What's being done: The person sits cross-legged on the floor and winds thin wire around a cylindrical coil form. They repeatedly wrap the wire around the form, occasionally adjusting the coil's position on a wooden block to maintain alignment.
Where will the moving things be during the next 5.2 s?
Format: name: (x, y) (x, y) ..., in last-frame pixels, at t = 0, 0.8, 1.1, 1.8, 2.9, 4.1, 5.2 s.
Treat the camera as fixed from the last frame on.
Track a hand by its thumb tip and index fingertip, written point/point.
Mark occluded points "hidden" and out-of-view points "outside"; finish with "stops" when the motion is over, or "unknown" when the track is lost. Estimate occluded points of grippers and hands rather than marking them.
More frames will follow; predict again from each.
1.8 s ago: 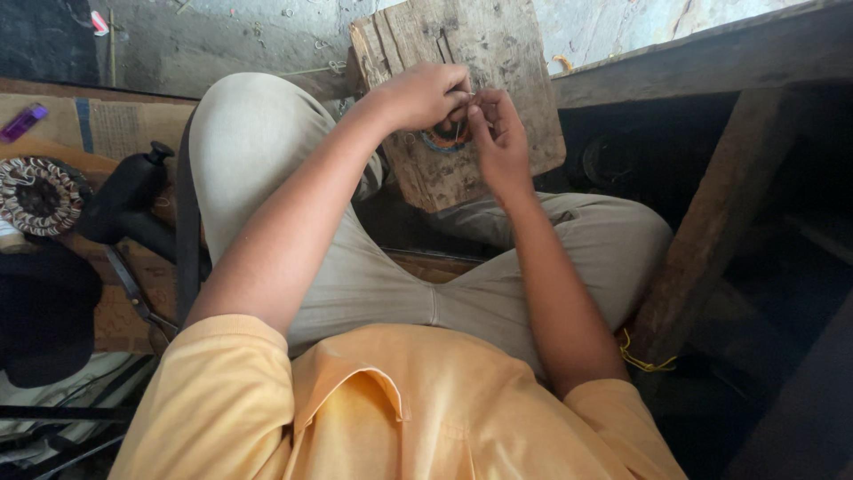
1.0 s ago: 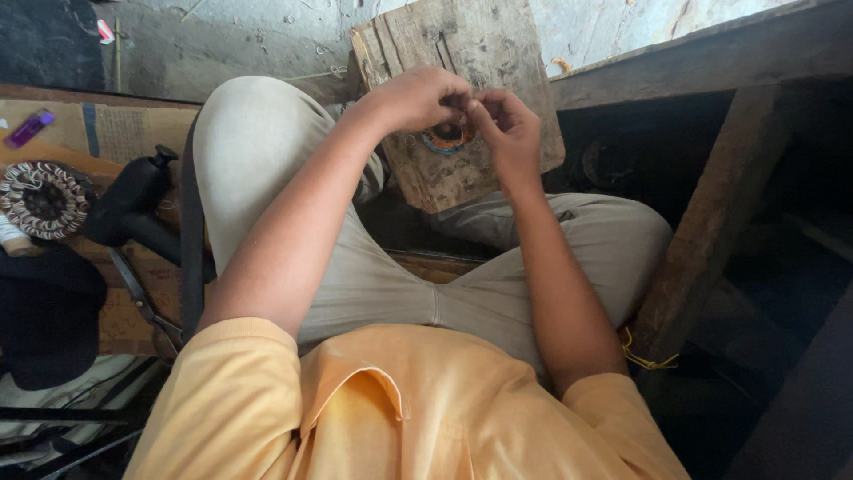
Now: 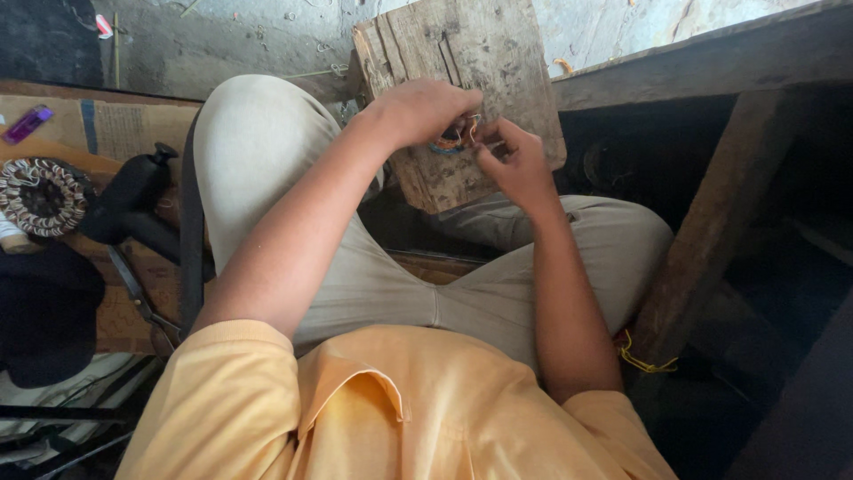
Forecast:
round copper-wound stator coil: (452, 135) (453, 129) (451, 132) (450, 133) (455, 133) (466, 124) (463, 129)
thin white binding thread: (473, 129) (471, 123) (462, 126) (470, 112) (491, 154) (478, 148) (468, 137)
left hand: (457, 117)/(460, 111) (458, 114)/(456, 101) (460, 115)/(457, 101) (463, 111)/(460, 98) (457, 132)/(464, 120) (456, 143)/(475, 98) (464, 147)/(470, 107)
right hand: (479, 148)/(479, 141) (476, 138)/(486, 131) (464, 139)/(468, 127) (473, 118)/(481, 107) (518, 130)/(528, 131) (489, 150)/(483, 165) (485, 97)/(472, 126)

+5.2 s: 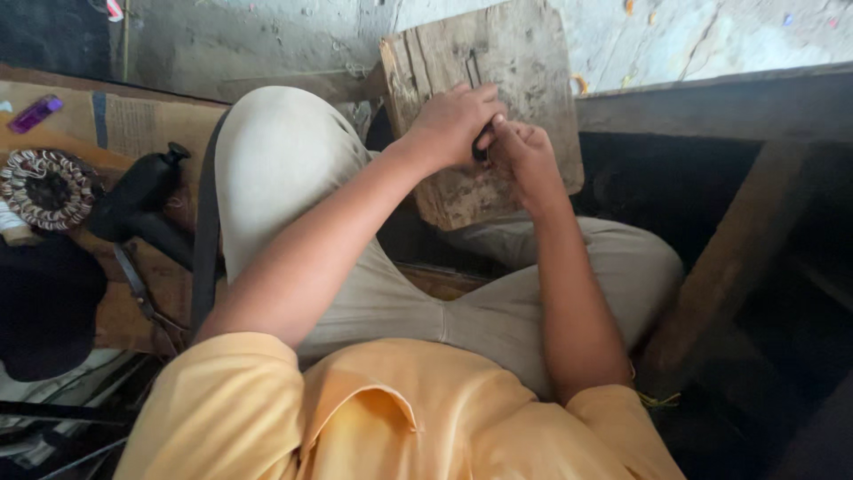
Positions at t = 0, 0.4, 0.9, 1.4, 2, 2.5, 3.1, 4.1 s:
thin white binding thread: (485, 155) (494, 145) (508, 147) (520, 141) (510, 115) (507, 116) (504, 117) (498, 133)
left hand: (480, 163)/(489, 124) (485, 133)/(486, 120) (490, 138)/(484, 131) (491, 133)/(487, 124) (490, 100)/(484, 98) (491, 102)/(486, 97) (492, 103)/(487, 101) (492, 131)/(491, 118)
right hand: (505, 115)/(489, 143) (509, 117)/(493, 143) (529, 147)/(525, 132) (554, 137)/(558, 136) (506, 154)/(520, 151) (498, 148)/(518, 151) (498, 153)/(515, 157) (494, 169)/(501, 161)

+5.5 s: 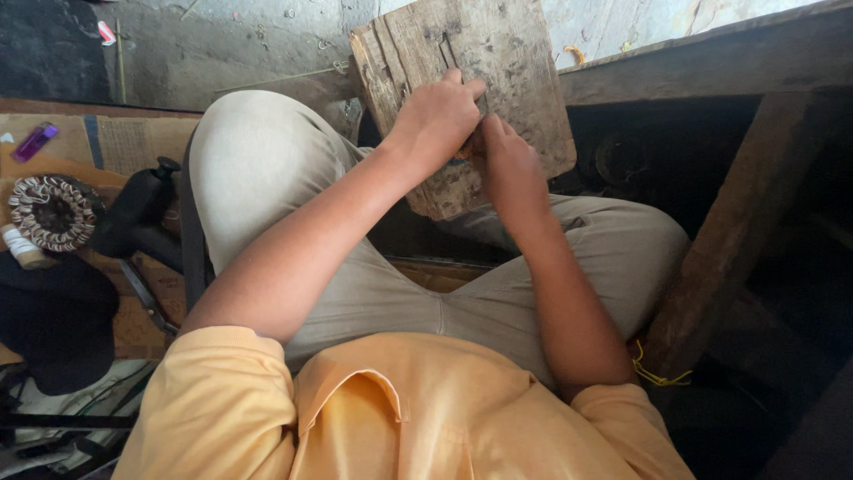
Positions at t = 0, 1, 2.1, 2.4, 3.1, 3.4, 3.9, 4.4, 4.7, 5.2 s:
round copper-wound stator coil: (469, 144) (469, 142) (456, 135) (456, 135) (451, 145) (452, 145) (457, 145) stops
thin white binding thread: hidden hidden (472, 117) (472, 120) (471, 127) (471, 130) (474, 154) (471, 161) stops
left hand: (461, 118)/(466, 100) (450, 120)/(453, 116) (450, 127)/(453, 116) (454, 126)/(451, 120) (447, 120)/(460, 113) (459, 141)/(456, 123) (458, 130)/(459, 126) (467, 106)/(479, 99) (470, 116)/(475, 116) (469, 123)/(474, 119)
right hand: (474, 152)/(482, 140) (476, 156)/(487, 136) (456, 148)/(464, 136) (456, 140)/(467, 135) (475, 120)/(469, 122) (499, 107)/(494, 103) (517, 112)/(505, 120) (480, 154)/(490, 146) (479, 160)/(481, 166) (475, 158)/(477, 172)

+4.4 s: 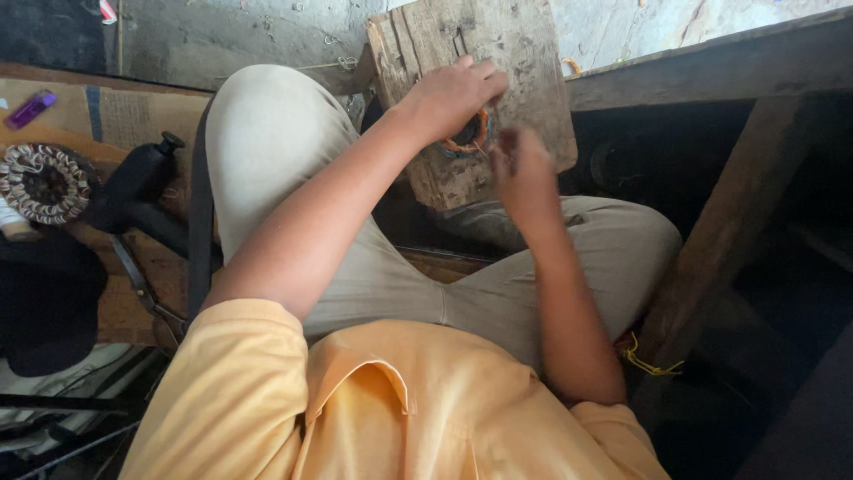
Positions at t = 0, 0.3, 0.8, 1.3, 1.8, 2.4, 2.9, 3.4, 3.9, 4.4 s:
round copper-wound stator coil: (467, 132) (468, 132) (466, 132) (473, 134) (473, 129) (470, 131) (474, 121) stops
thin white binding thread: (482, 151) (476, 152) (475, 151) (480, 145) (484, 149) (485, 145) (488, 114) (495, 119) (503, 124) (511, 130)
left hand: (479, 99)/(490, 92) (481, 109)/(485, 108) (479, 116)/(484, 112) (470, 166)/(493, 114) (473, 158)/(491, 107) (471, 156)/(494, 106) (475, 146)/(495, 95) (471, 140)/(482, 104) (476, 140)/(475, 128) (478, 137)/(472, 122)
right hand: (492, 144)/(501, 137) (487, 152)/(489, 158) (483, 152)/(483, 166) (482, 148)/(483, 161) (489, 152)/(486, 168) (486, 106)/(483, 122) (490, 119)/(483, 137) (505, 107)/(502, 129) (618, 60)/(575, 69) (567, 70)/(563, 74)

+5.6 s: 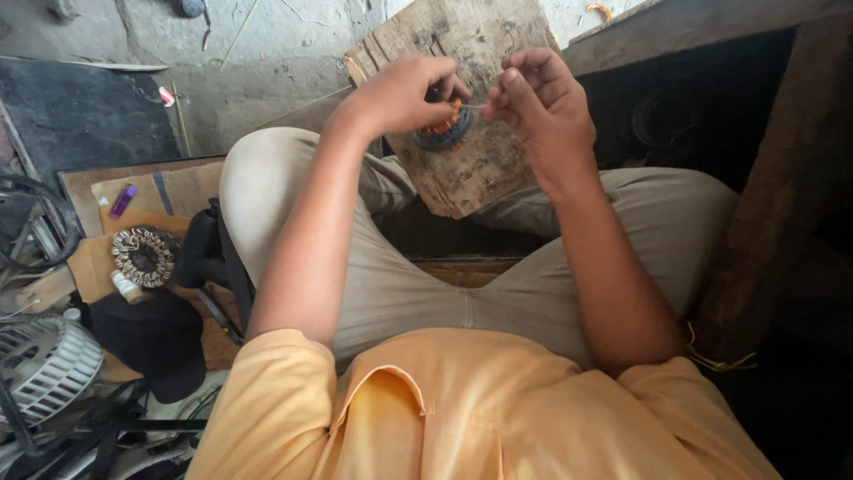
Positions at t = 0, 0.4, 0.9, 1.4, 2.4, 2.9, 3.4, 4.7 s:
round copper-wound stator coil: (443, 120) (441, 119) (451, 139) (447, 145) (447, 147) (450, 141) (441, 131) (440, 131)
thin white binding thread: (473, 107) (477, 108) (482, 141) (475, 138) (474, 147) (474, 167) (466, 100) (453, 122)
left hand: (450, 108)/(434, 97) (451, 109)/(436, 98) (451, 144)/(442, 130) (447, 144)/(439, 133) (449, 141)/(444, 129) (450, 136)/(449, 121) (442, 109)/(442, 92) (443, 113)/(438, 97)
right hand: (512, 75)/(510, 67) (510, 76)/(507, 69) (494, 93)/(500, 96) (491, 93)/(502, 90) (500, 126)/(515, 111) (489, 179)/(491, 170) (473, 130)/(476, 136) (461, 147)/(466, 147)

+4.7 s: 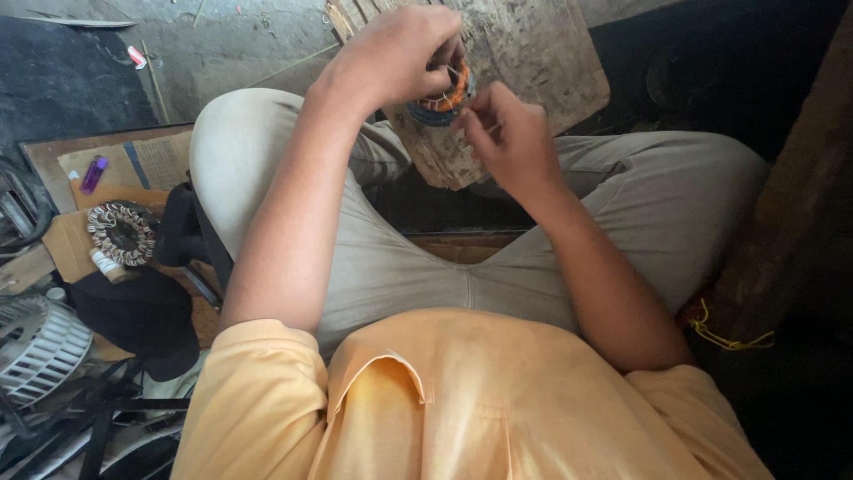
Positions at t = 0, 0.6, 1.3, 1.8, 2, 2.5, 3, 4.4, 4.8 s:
round copper-wound stator coil: (441, 93) (446, 98) (454, 103) (456, 102) (458, 94) (450, 93) (452, 85) (458, 87) (452, 93)
thin white binding thread: (456, 83) (464, 97) (460, 114) (457, 111) (453, 102) hidden hidden hidden hidden
left hand: (445, 71)/(439, 52) (440, 90)/(437, 70) (434, 101)/(445, 80) (435, 100)/(444, 78) (436, 103)/(441, 77) (434, 95)/(439, 76) (435, 85)/(438, 76) (445, 100)/(433, 79) (432, 98)/(429, 90)
right hand: (464, 112)/(471, 111) (463, 125)/(477, 116) (474, 131)/(484, 122) (470, 131)/(482, 102) (462, 128)/(458, 107) (454, 107)/(456, 95) (458, 99)/(457, 97) (444, 116)/(454, 99) (448, 106)/(464, 101)

